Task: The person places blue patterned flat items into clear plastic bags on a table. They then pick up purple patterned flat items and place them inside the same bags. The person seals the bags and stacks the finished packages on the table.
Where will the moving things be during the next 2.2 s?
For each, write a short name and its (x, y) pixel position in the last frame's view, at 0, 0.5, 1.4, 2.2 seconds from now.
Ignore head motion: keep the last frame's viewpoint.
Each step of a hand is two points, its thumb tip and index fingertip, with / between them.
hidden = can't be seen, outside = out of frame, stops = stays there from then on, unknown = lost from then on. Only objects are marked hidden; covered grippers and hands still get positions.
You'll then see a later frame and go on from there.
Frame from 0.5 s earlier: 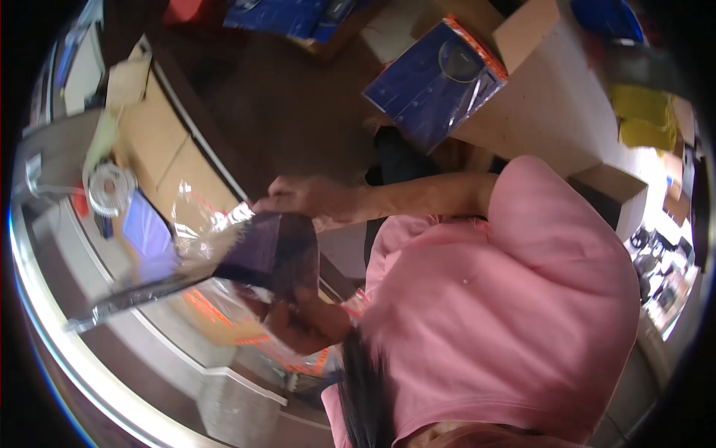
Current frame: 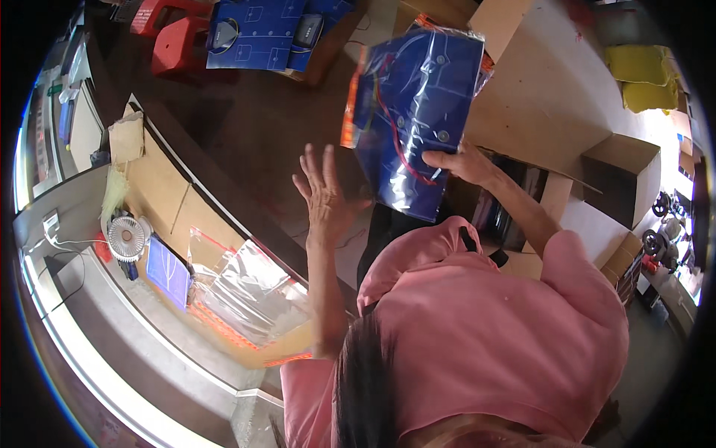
blue patterned paper shirt in clear plastic bag: (414, 118) (436, 140) (436, 63) (469, 107)
left hand: (356, 195)/(328, 147) (365, 222)/(360, 160) (395, 110)/(404, 100) (398, 99)/(408, 92)
right hand: (426, 158)/(417, 136) (510, 110)/(495, 108) (484, 111)/(470, 124) (501, 129)/(486, 128)

